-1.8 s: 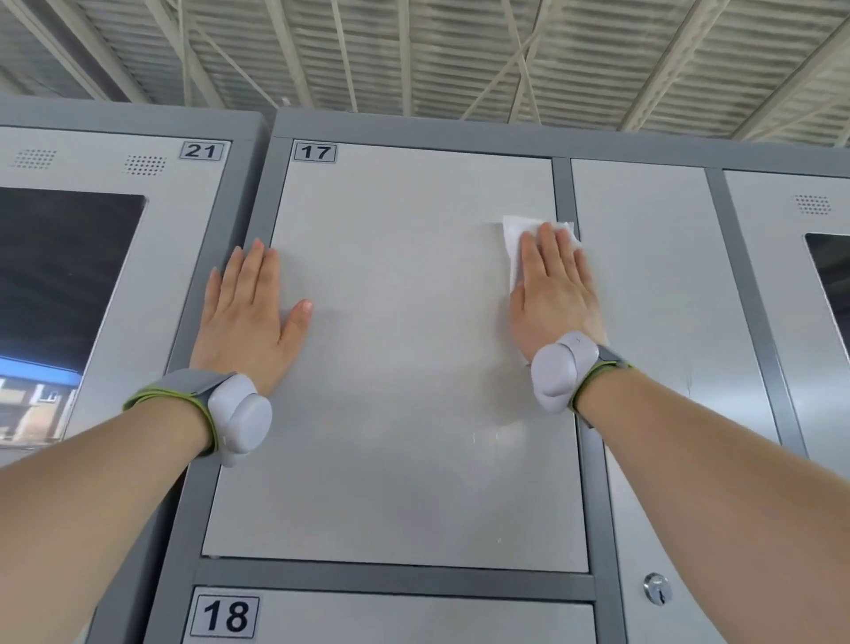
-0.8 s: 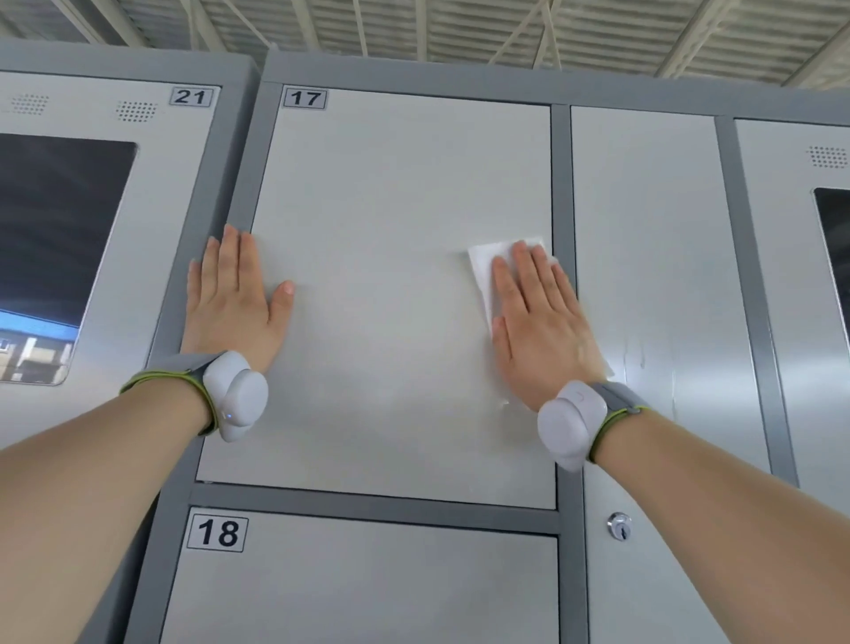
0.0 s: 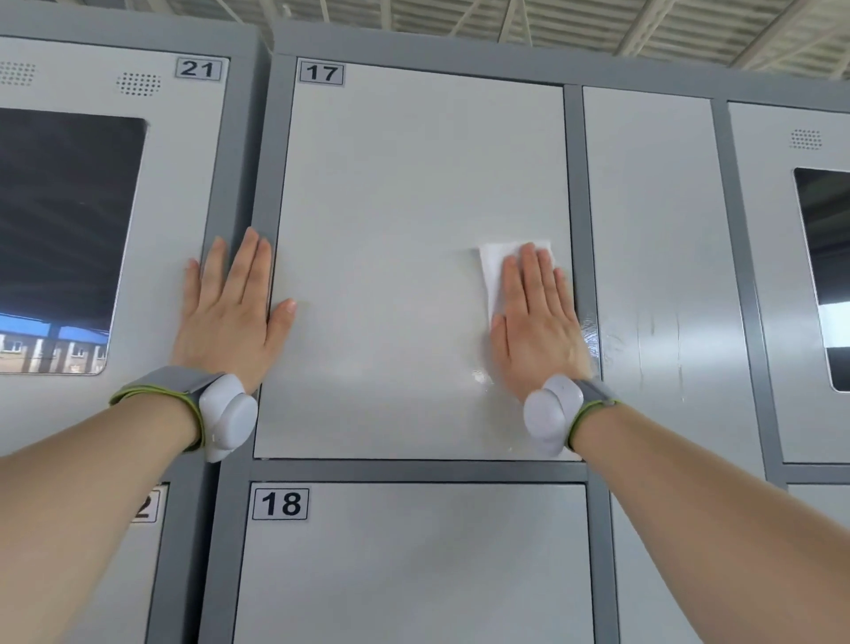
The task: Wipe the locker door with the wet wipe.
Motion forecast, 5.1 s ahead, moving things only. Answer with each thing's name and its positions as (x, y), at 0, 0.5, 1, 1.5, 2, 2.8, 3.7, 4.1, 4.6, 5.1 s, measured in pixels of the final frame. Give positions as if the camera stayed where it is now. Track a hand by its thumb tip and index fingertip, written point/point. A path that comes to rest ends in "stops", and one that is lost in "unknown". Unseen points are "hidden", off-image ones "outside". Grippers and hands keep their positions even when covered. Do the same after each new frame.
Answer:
white wet wipe: (514, 283) (406, 313) (421, 256) (347, 299) (400, 294) (316, 351) (303, 394) (371, 341) (296, 379) (315, 421)
left hand: (290, 299)/(259, 250) (283, 297)/(259, 241) (247, 313)/(247, 268) (245, 311)/(247, 262) (245, 310)/(244, 255) (234, 310)/(241, 257) (203, 374)/(208, 315) (199, 391)/(203, 330) (189, 395)/(186, 332) (188, 379)/(187, 320)
right hand: (502, 309)/(515, 259) (411, 350)/(403, 298) (408, 285)/(425, 237) (347, 336)/(340, 285) (395, 327)/(407, 276) (328, 380)/(302, 338) (314, 428)/(282, 385) (361, 382)/(364, 325) (298, 420)/(276, 371) (327, 461)/(298, 415)

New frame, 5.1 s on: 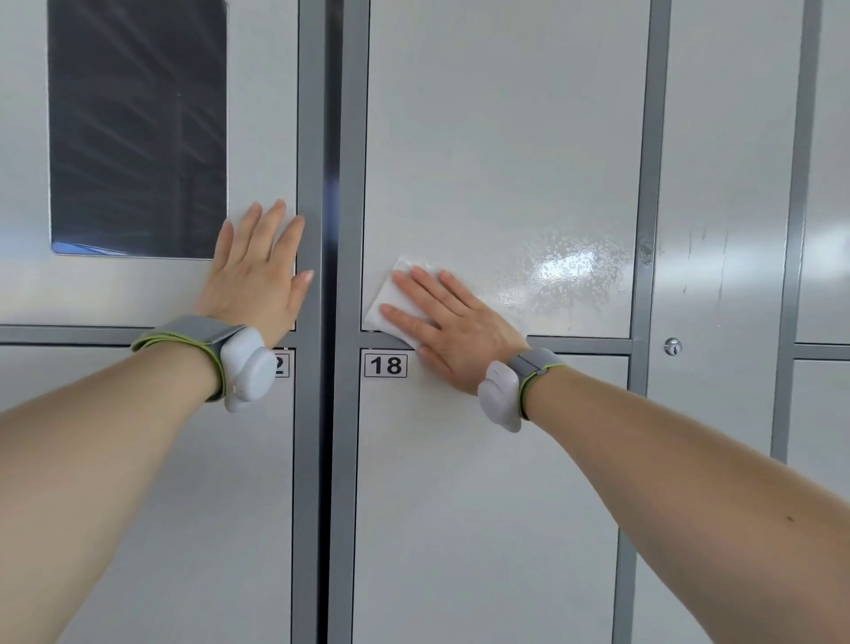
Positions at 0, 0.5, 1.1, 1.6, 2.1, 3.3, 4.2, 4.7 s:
white wet wipe: (405, 303) (455, 255) (584, 265) (566, 281) (650, 218) (680, 220) (741, 154) (689, 185)
left hand: (300, 264)/(290, 211) (344, 257)/(340, 207) (402, 248)/(386, 187) (430, 235)/(418, 173) (483, 218)/(478, 156) (606, 223)/(589, 173) (622, 176)/(636, 120) (638, 135)/(649, 81)
right hand: (419, 334)/(389, 298) (453, 294)/(439, 246) (568, 295)/(570, 245) (556, 315)/(547, 272) (618, 249)/(631, 196) (652, 251)/(659, 203) (710, 179)/(725, 124) (684, 221)/(657, 183)

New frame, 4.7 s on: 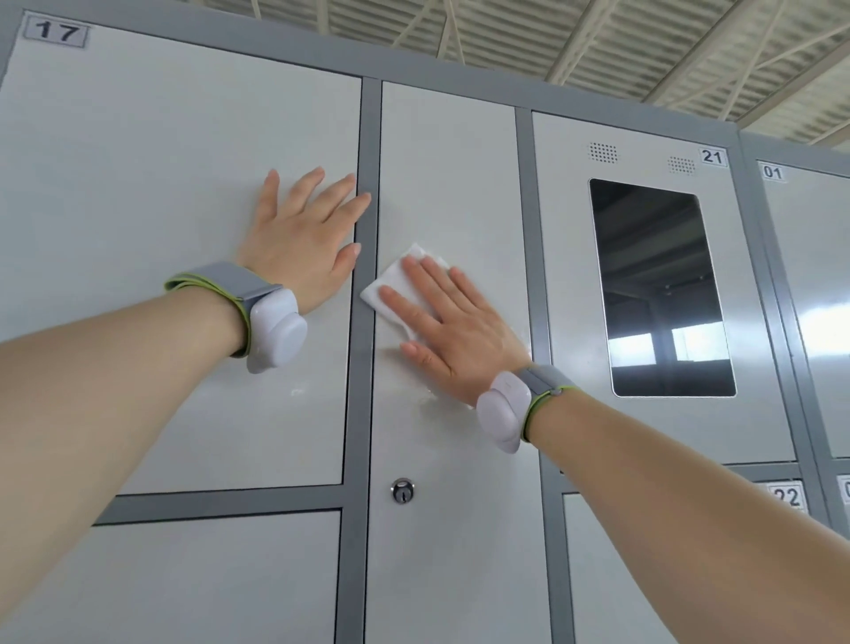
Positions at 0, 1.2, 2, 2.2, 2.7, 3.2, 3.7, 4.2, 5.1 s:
white wet wipe: (410, 289) (451, 236) (441, 177) (418, 201) (481, 168) (439, 164) (489, 147) (463, 128) (411, 121)
left hand: (351, 236)/(359, 184) (358, 234)/(362, 182) (348, 180)/(359, 134) (344, 182)/(357, 143) (344, 185)/(361, 150) (347, 180)/(361, 149) (361, 160)/(361, 113) (363, 158)/(366, 119) (326, 135)/(321, 88)
right hand: (397, 331)/(390, 287) (446, 269)/(437, 219) (428, 199)/(431, 151) (411, 230)/(398, 181) (467, 187)/(470, 142) (432, 187)/(424, 138) (474, 165)/(480, 121) (454, 146)/(454, 102) (405, 141)/(394, 95)

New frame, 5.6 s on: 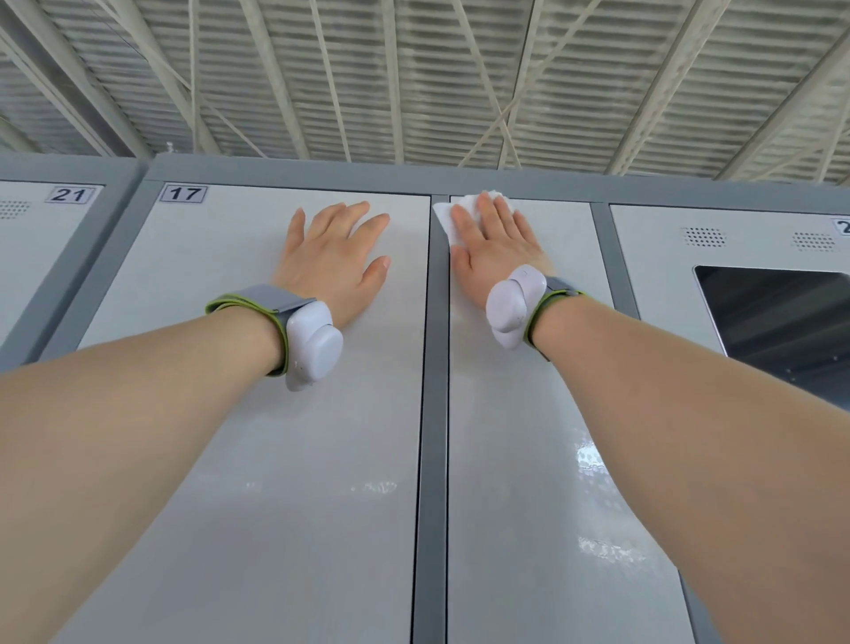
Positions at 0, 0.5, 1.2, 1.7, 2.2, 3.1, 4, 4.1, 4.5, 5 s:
white wet wipe: (471, 220) (443, 276) (461, 314) (547, 312) (550, 304) (549, 361) (598, 435) (593, 421) (542, 462) (562, 539)
left hand: (380, 251)/(380, 208) (363, 265)/(363, 220) (381, 288)/(384, 239) (422, 322)/(423, 271) (433, 342)/(433, 286) (447, 395)/(427, 342) (432, 436)/(419, 380) (432, 440)/(417, 383) (430, 466)/(419, 401) (431, 476)/(417, 412)
right hand: (462, 240)/(459, 201) (448, 300)/(424, 262) (462, 348)/(445, 306) (539, 340)/(541, 284) (533, 328)/(542, 273) (567, 388)/(535, 338) (609, 471)/(588, 407) (598, 455)/(586, 389) (562, 506)/(531, 439) (586, 579)/(545, 506)

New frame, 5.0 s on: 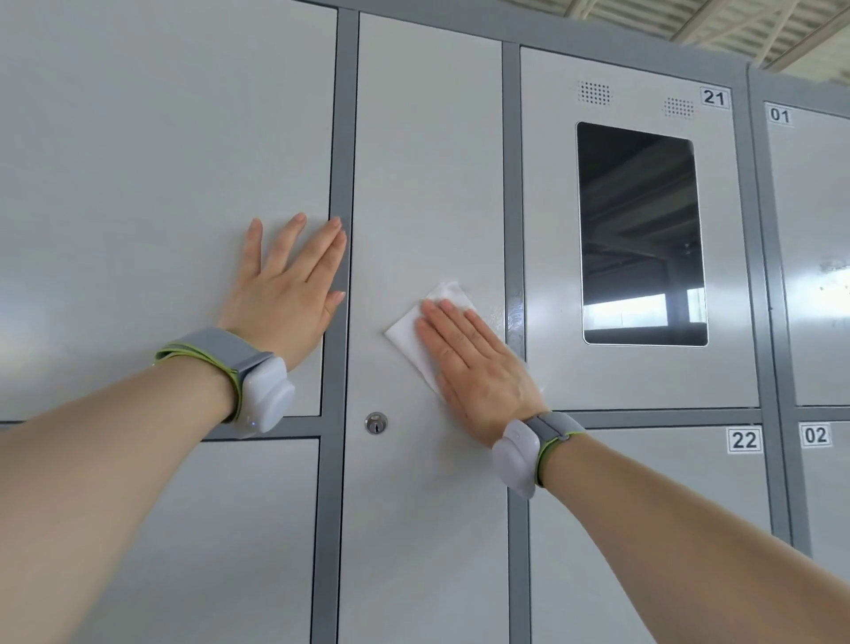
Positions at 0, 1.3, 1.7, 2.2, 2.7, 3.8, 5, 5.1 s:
white wet wipe: (436, 332) (457, 287) (438, 329) (464, 263) (471, 306) (552, 280) (562, 194) (572, 176)
left hand: (337, 288)/(327, 241) (333, 279)/(334, 224) (329, 283)/(328, 233) (328, 282)/(329, 232) (335, 279)/(328, 231) (463, 254)/(438, 213) (491, 193)/(484, 149) (484, 190)/(487, 145)
right hand: (448, 355)/(426, 311) (451, 310)/(453, 265) (447, 362)/(428, 313) (461, 288)/(458, 239) (476, 341)/(461, 292) (549, 312)/(539, 270) (564, 226)/(544, 181) (574, 205)/(553, 157)

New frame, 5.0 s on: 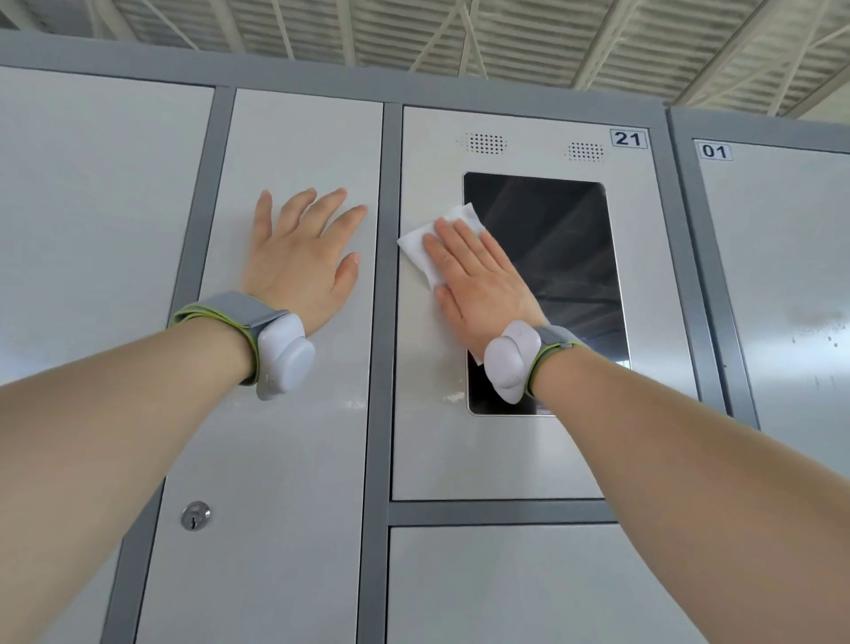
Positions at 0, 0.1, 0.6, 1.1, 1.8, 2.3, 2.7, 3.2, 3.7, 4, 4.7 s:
white wet wipe: (444, 247) (451, 228) (428, 198) (460, 177) (476, 163) (457, 132) (425, 145) (422, 138) (434, 189) (478, 161) (525, 161)
left hand: (350, 250)/(352, 206) (351, 247)/(355, 202) (357, 218)/(364, 171) (372, 198)/(384, 162) (378, 195)/(391, 167) (383, 193)/(390, 165) (367, 188)/(373, 152) (348, 183)/(344, 142) (363, 187)/(360, 143) (391, 190)/(390, 147) (407, 185)/(389, 151)
right hand: (440, 281)/(431, 234) (447, 258)/(438, 210) (426, 227)/(416, 180) (451, 202)/(454, 154) (462, 185)/(466, 143) (441, 152)/(445, 110) (418, 169)/(408, 128) (412, 162)/(396, 125) (436, 220)/(406, 192) (468, 182)/(458, 142) (513, 182)/(500, 143)

